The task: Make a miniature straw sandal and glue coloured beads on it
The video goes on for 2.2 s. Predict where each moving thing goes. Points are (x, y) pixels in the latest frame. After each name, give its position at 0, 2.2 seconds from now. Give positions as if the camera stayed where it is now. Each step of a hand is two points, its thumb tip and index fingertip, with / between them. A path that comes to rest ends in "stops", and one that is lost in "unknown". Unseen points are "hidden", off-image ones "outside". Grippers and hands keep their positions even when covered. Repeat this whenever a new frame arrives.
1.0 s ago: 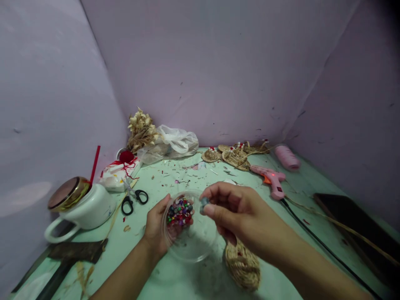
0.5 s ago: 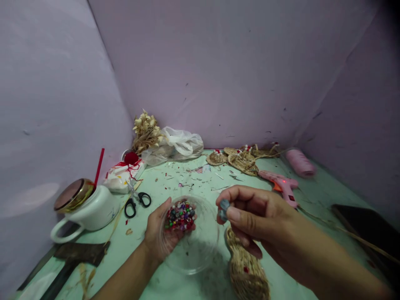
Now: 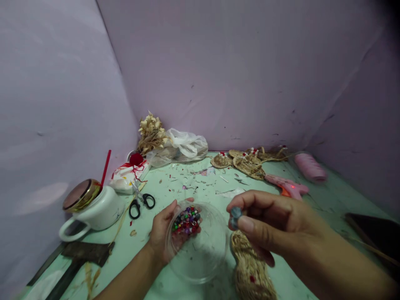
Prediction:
pale blue bead: (235, 216) (253, 198)
right hand: (232, 220)/(226, 213) (248, 198)/(246, 195)

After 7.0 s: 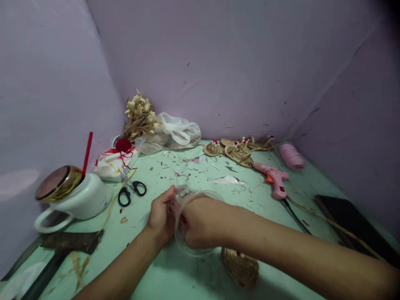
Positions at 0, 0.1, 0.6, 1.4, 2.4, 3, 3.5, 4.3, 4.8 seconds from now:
clear plastic bead cup: (186, 222) (181, 216) (169, 203) (177, 202) (167, 191) (183, 171) (181, 167) (186, 164) (186, 164)
miniature woven straw sandal: (240, 264) (240, 264) (240, 264) (240, 264) (240, 264) (240, 264) (240, 264) (250, 243) (251, 242)
handful of coloured beads: hidden hidden (201, 208) (199, 209) (209, 216) stops
left hand: (177, 188)/(185, 189) (173, 186)/(180, 187) (153, 178)/(164, 174) (157, 177)/(162, 172) (147, 175)/(157, 170) (169, 178)/(178, 175) (160, 180)/(160, 177) (203, 237)/(206, 229) (224, 250)/(219, 246)
right hand: (192, 234)/(182, 237) (195, 226)/(181, 227) (204, 201)/(203, 194) (208, 197)/(204, 188) (214, 188)/(212, 178) (177, 175)/(188, 150) (193, 174)/(200, 155) (273, 253)/(251, 245) (261, 270)/(259, 265)

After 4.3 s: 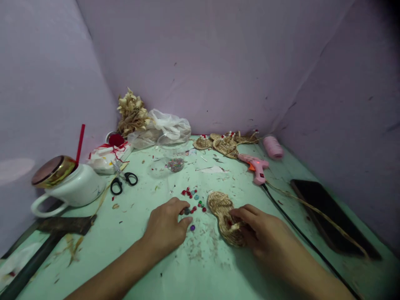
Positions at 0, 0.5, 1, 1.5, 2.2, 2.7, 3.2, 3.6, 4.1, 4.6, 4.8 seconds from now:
pale blue bead: hidden (196, 222) hidden hidden hidden (209, 254) (210, 247) (207, 243) (204, 237) (201, 233) (199, 232)
left hand: (187, 217)/(191, 211) (200, 221)/(197, 220) (213, 249)/(208, 257) (214, 248)/(210, 263) (214, 245)/(207, 265) (212, 233)/(198, 262) (212, 233)/(206, 257) (220, 251)/(207, 262) (219, 247)/(214, 261) (202, 236)/(206, 235) (200, 236)/(203, 236)
right hand: (245, 226)/(228, 221) (228, 233)/(228, 231) (214, 260)/(212, 257) (215, 262)/(207, 259) (213, 258)/(207, 259) (209, 258)/(209, 259) (212, 253)/(207, 250) (219, 264)/(215, 265) (218, 260)/(211, 257) (232, 228)/(227, 229) (231, 227)/(228, 227)

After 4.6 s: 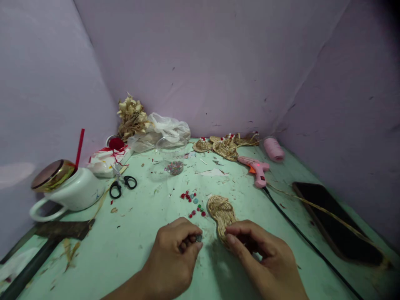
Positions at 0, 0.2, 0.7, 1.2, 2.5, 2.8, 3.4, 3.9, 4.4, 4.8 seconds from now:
red bead: hidden hidden hidden hidden (212, 233) (220, 245) (225, 244) (207, 207) (170, 170) (192, 199)
left hand: (200, 242)/(204, 241) (198, 241)/(201, 242) (167, 140)/(166, 140) (184, 187)/(188, 186) (207, 233)/(213, 242) (210, 244)/(221, 251) (231, 249)/(226, 249) (211, 208)/(206, 206) (174, 175)/(171, 171) (223, 253)/(225, 248)
right hand: (230, 233)/(225, 234) (230, 232)/(226, 232) (230, 230)/(226, 232) (234, 225)/(229, 228) (225, 238)/(225, 241) (218, 241)/(218, 251) (225, 240)/(228, 255) (268, 203)/(274, 239) (221, 246)/(219, 250) (218, 239)/(219, 245)

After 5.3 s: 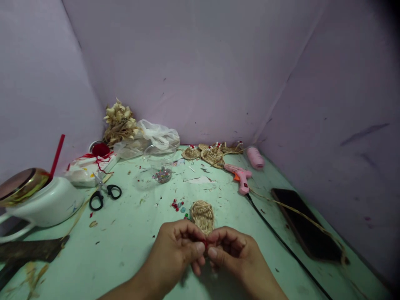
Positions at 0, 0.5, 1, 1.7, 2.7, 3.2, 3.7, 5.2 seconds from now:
pink hot glue gun: (241, 176) (241, 176) (241, 176) (241, 176) (241, 176) (241, 176) (241, 176) (254, 159)
red bead: (206, 245) (208, 246) (203, 250) hidden (207, 257) (203, 254) (212, 266) (171, 204)
left hand: (212, 246)/(205, 244) (214, 241)/(205, 250) (210, 235)/(202, 261) (213, 244)/(202, 264) (213, 245)/(202, 272) (211, 245)/(200, 267) (218, 259)/(201, 282) (173, 194)/(169, 209)
right hand: (204, 248)/(206, 245) (205, 251)/(206, 248) (206, 253)/(201, 248) (207, 258)/(205, 258) (213, 265)/(204, 259) (213, 265)/(201, 256) (219, 267)/(215, 277) (252, 170)/(255, 168)

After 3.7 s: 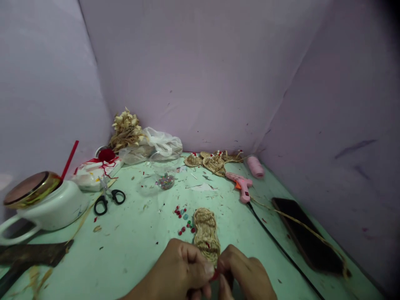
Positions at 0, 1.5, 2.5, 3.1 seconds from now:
pink hot glue gun: (242, 184) (255, 168) (244, 201) (255, 220)
red bead: (216, 272) (175, 210) (177, 209) (180, 209)
left hand: (223, 265)/(206, 288) (177, 200)/(173, 216) (179, 204)/(175, 216) (182, 205)/(178, 218)
right hand: (223, 274)/(219, 284) (253, 179)/(256, 177) (249, 210)/(239, 208) (260, 231)/(246, 231)

